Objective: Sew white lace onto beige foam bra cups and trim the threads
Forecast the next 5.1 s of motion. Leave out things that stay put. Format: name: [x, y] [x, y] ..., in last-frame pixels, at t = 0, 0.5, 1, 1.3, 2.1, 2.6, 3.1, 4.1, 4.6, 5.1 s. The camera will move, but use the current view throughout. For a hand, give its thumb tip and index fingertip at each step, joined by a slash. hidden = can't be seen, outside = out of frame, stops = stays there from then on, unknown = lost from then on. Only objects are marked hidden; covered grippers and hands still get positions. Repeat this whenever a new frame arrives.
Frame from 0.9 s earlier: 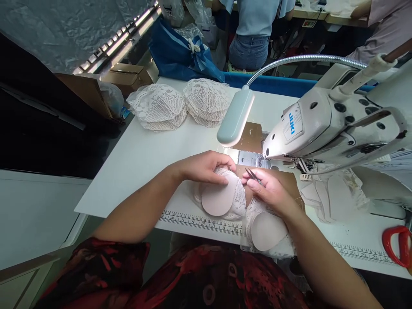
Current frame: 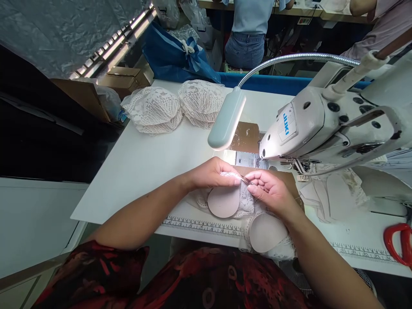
metal thread snips: [247, 181] [244, 182] [255, 178] [256, 177] [251, 182] [252, 181] [253, 181] [249, 179] [256, 184] [247, 179]
beige foam bra cup with white lace: [224, 198] [224, 202] [231, 199] [232, 197] [231, 197] [233, 197] [234, 198] [234, 199] [235, 204] [237, 200]
left hand: [242, 184]/[245, 182] [244, 190]/[237, 192] [238, 187]/[237, 185] [234, 179]/[230, 181] [238, 176]/[242, 179] [238, 177]/[245, 177] [240, 177]/[245, 180] [240, 176]/[237, 182] [242, 187]/[243, 185] [240, 178]/[244, 180]
right hand: [247, 186]/[244, 181] [245, 188]/[242, 185] [246, 183]/[246, 179] [248, 182]/[248, 178] [248, 185]/[243, 169] [250, 183]/[247, 169] [249, 183]/[247, 169] [249, 182]/[243, 169] [247, 184]/[248, 164] [247, 183]/[245, 169]

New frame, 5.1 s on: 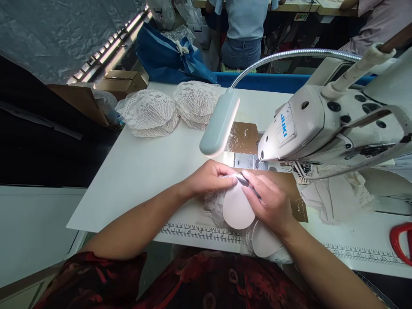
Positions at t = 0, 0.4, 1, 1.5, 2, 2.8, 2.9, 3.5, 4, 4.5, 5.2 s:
metal thread snips: [246, 183] [246, 182] [250, 193] [255, 184] [257, 180] [251, 182] [251, 182] [260, 180] [249, 188] [249, 191] [252, 187]
beige foam bra cup with white lace: [236, 204] [237, 204] [237, 206] [241, 208] [236, 203] [236, 203] [236, 203] [236, 204] [232, 212] [231, 215] [228, 212]
left hand: [238, 182]/[243, 183] [239, 181]/[243, 183] [242, 183]/[242, 186] [242, 188]/[243, 187] [238, 171]/[236, 176] [236, 174]/[240, 164] [236, 174]/[241, 164] [238, 181]/[238, 175] [236, 181]/[226, 177] [237, 189]/[234, 192] [236, 181]/[230, 187]
right hand: [246, 187]/[243, 172] [247, 187]/[244, 172] [245, 196]/[239, 178] [244, 186]/[245, 174] [249, 182]/[247, 170] [248, 186]/[243, 179] [248, 185]/[243, 179] [245, 184]/[251, 182] [241, 191]/[241, 189] [240, 194]/[241, 188] [246, 191]/[241, 185]

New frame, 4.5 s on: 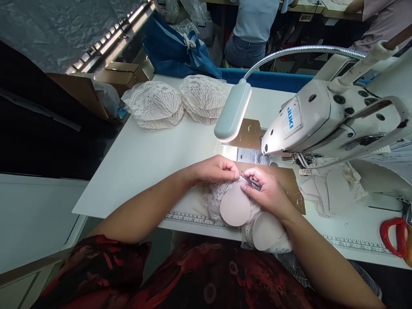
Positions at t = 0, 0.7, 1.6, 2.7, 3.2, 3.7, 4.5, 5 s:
metal thread snips: [252, 182] [255, 178] [250, 174] hidden hidden [295, 185] stops
beige foam bra cup with white lace: [234, 203] [231, 201] [231, 198] [242, 178] [242, 179] [243, 169] stops
right hand: [243, 185]/[243, 180] [249, 182]/[244, 176] [245, 178]/[242, 174] [262, 181]/[263, 185] [261, 177]/[258, 170] [260, 180]/[256, 178] [269, 178]/[259, 175] [272, 182]/[256, 169]

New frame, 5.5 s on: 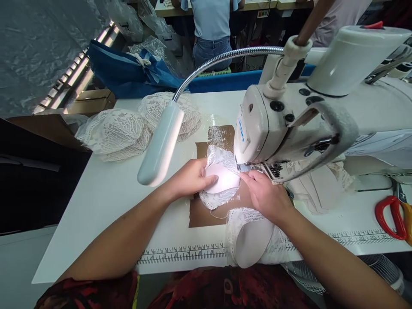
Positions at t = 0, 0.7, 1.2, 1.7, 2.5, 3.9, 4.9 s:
metal thread snips: [279, 189] [279, 189] [279, 189] [279, 189] [279, 189] hidden [281, 208]
beige foam bra cup with white lace: [221, 178] [220, 174] [219, 171] [201, 183] [106, 156] hidden hidden
beige foam bra cup with white lace: [255, 240] [255, 240] [255, 240] [249, 242] [146, 157] hidden hidden
beige foam bra cup with white lace: hidden hidden hidden hidden hidden [327, 191] [249, 269]
left hand: [218, 180]/[216, 173] [217, 175]/[214, 172] [215, 174]/[210, 170] [193, 188]/[192, 188] [96, 160]/[105, 141] [315, 196]/[339, 189] [240, 260]/[248, 231]
right hand: [254, 185]/[240, 174] [249, 184]/[239, 173] [251, 185]/[242, 178] [261, 228]/[268, 236] [163, 152]/[159, 145] [277, 211]/[265, 201] [286, 215]/[279, 198]

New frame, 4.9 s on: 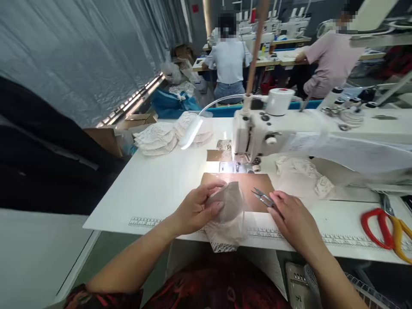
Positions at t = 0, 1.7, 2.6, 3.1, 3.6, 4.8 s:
beige foam bra cup with white lace: [226, 210] [225, 230] [220, 207] [215, 198] hidden [218, 216]
left hand: [221, 208]/[227, 186] [192, 261]/[214, 218] [215, 214]/[219, 205] [207, 202]/[220, 194] [198, 241]/[190, 246] [216, 205]/[217, 215]
right hand: [270, 207]/[266, 194] [216, 224]/[218, 227] [239, 197]/[231, 198] [231, 196]/[233, 211] unknown

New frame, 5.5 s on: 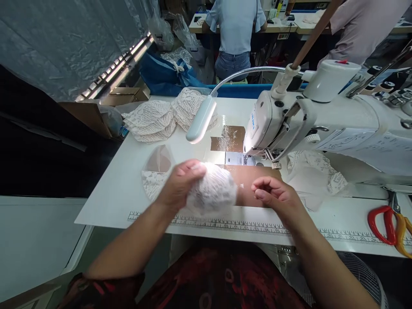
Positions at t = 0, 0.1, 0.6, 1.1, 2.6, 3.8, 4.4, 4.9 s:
beige foam bra cup with white lace: [211, 191] [195, 164] [227, 166] [227, 164] hidden hidden [171, 168] [171, 168]
beige foam bra cup with white lace: [157, 170] [157, 170] [157, 170] [157, 170] hidden [270, 221] [223, 219] [229, 216]
left hand: [208, 170]/[203, 176] [200, 155]/[195, 163] [246, 180]/[242, 184] [243, 169]/[248, 167] unknown
right hand: [256, 191]/[253, 186] [265, 188]/[261, 186] [253, 180]/[245, 182] [255, 178]/[242, 170] [262, 176]/[258, 172] [331, 260]/[303, 219] [233, 232]/[229, 236] unknown

